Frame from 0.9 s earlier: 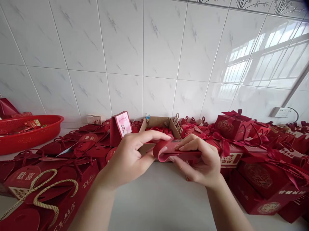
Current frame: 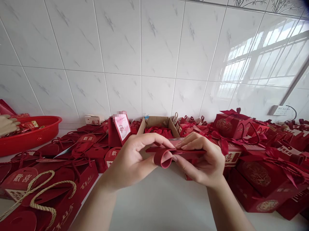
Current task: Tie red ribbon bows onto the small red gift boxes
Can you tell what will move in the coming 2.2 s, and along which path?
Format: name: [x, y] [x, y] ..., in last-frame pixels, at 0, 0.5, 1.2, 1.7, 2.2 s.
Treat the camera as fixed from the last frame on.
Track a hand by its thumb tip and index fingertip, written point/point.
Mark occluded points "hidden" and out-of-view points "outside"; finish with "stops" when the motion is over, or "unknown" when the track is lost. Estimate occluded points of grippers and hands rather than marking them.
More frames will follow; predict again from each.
flat red paper gift box with bow flap: [176, 151] [175, 154] [176, 159] [172, 153] [171, 153]
left hand: [170, 154]/[176, 152] [170, 161]/[174, 164] [171, 160]/[175, 172] [163, 151]/[171, 134] [166, 148]/[171, 132]
right hand: [175, 157]/[185, 156] [178, 162]/[186, 166] [180, 163]/[187, 171] [170, 159]/[171, 149] [170, 153]/[176, 156]

